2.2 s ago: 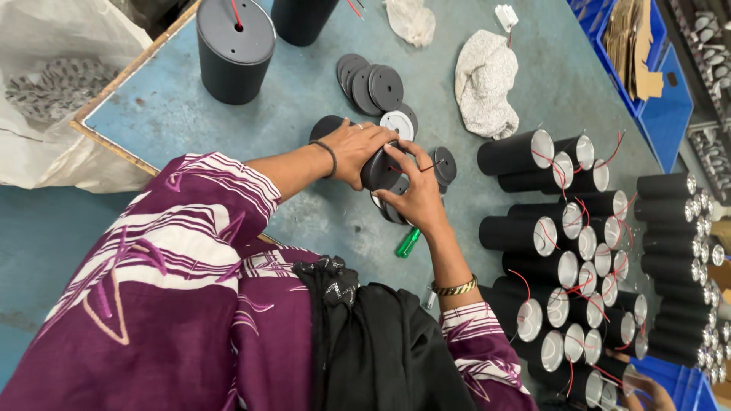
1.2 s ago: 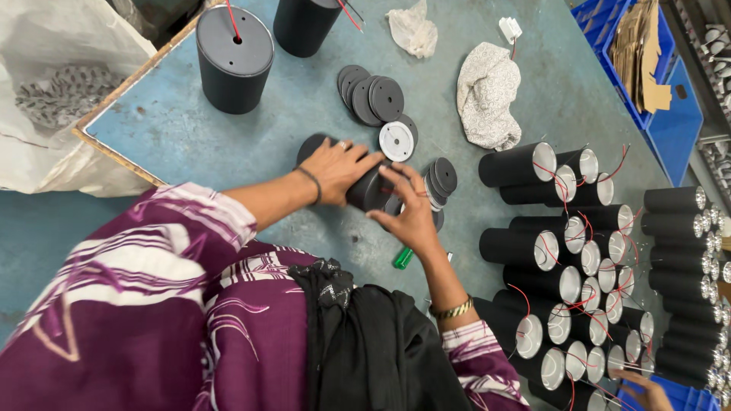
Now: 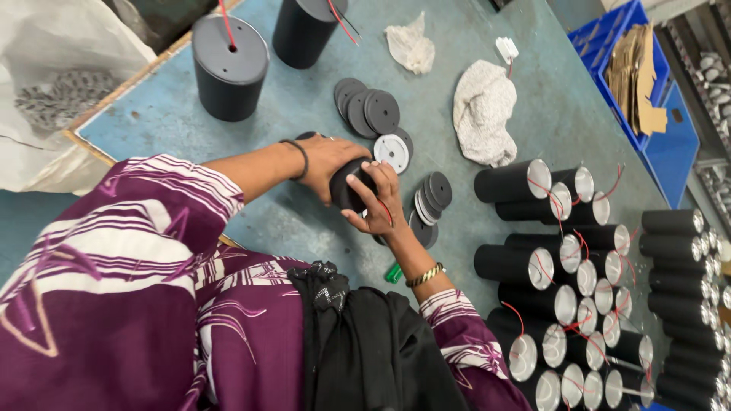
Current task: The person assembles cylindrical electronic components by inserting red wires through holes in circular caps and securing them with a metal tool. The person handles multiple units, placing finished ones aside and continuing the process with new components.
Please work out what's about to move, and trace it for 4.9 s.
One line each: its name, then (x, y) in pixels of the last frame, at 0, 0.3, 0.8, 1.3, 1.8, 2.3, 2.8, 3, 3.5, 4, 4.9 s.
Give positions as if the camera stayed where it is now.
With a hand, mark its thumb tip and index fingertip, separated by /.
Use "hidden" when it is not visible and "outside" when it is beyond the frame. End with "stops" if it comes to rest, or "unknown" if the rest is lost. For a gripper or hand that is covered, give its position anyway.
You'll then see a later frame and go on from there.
black cylinder with cap and red wire: (337, 177) (334, 178) (326, 182) (339, 189) (349, 185) (352, 193) (362, 191) (359, 194) (366, 193) (358, 188) (354, 198)
flat metal tool: (439, 283) (439, 283) (439, 283) (439, 283) (439, 283) (466, 256) (411, 162) (400, 165) (403, 163) (378, 177) (361, 190)
left hand: (330, 211)/(380, 157) (328, 212)/(377, 160) (344, 214)/(344, 150) (351, 228)/(379, 163) (351, 226)/(385, 160) (351, 236)/(396, 175) (364, 226)/(412, 176) (363, 228)/(407, 176) (365, 230)/(410, 180) (358, 232)/(404, 175) (358, 242)/(395, 179)
right hand: (327, 206)/(339, 162) (320, 210)/(322, 174) (335, 198)/(346, 165) (354, 219)/(366, 197) (439, 287)/(461, 292) (470, 295)/(468, 280) (415, 199)/(419, 183) (402, 202)/(408, 184) (397, 204)/(418, 184) (389, 217)/(397, 202) (391, 208)/(392, 197)

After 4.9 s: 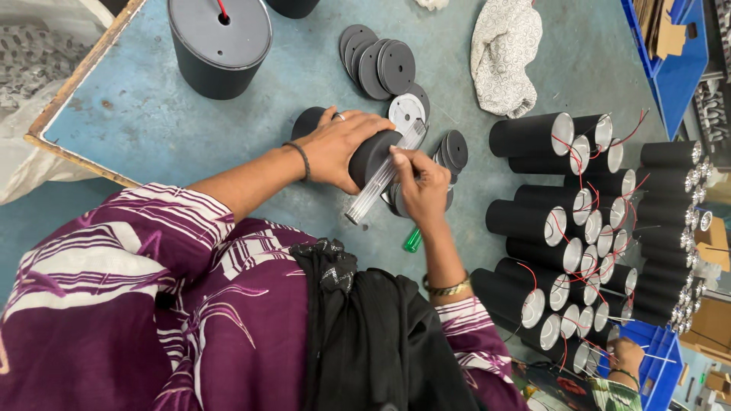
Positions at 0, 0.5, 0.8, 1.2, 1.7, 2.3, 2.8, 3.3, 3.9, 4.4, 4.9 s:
black cylinder with cap and red wire: (352, 148) (354, 147) (351, 149) (347, 149) (344, 154) (334, 143) (313, 126) (297, 115) (285, 95) (278, 94) (273, 19)
flat metal tool: (385, 172) (388, 159) (388, 149) (393, 155) (399, 165) (388, 160) (355, 142) (309, 118) (309, 78) (394, 138) (389, 187)
left hand: (359, 196)/(397, 124) (362, 196)/(398, 122) (362, 197)/(394, 117) (362, 197)/(394, 124) (370, 198)/(395, 136) (377, 158)/(388, 123) (358, 156)/(338, 82) (332, 140)/(286, 55) (314, 131)/(253, 49) (311, 132)/(214, 100) (315, 45)/(203, 6)
right hand: (394, 156)/(393, 144) (387, 173)/(400, 141) (385, 168)/(422, 117) (385, 165)/(426, 121) (392, 173)/(418, 141) (388, 136)/(379, 139) (368, 109)/(363, 121) (323, 116)/(326, 90) (325, 81)/(325, 53) (398, 139)/(390, 122) (393, 186)/(387, 175)

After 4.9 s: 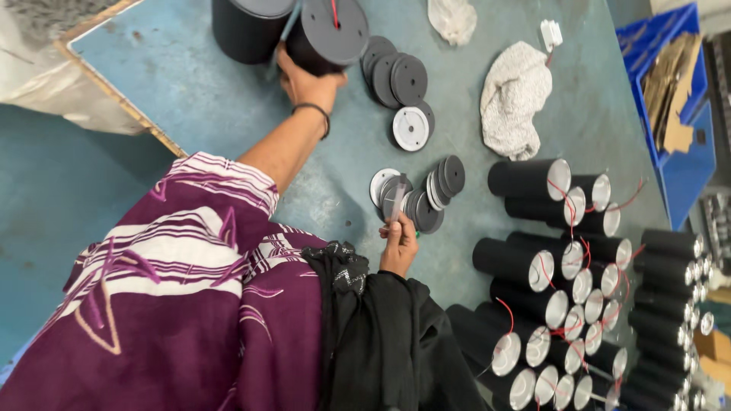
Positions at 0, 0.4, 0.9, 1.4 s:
black cylinder with cap and red wire: (326, 37) (333, 26) stops
flat metal tool: (395, 208) (383, 208) (379, 204) (378, 196)
left hand: (355, 65)/(269, 13) (364, 43)/(281, 5) (353, 137)/(327, 84) (302, 216)/(343, 180)
right hand: (399, 210)/(396, 199) (384, 216)/(382, 204) (381, 209)/(380, 199) (388, 201)/(368, 191)

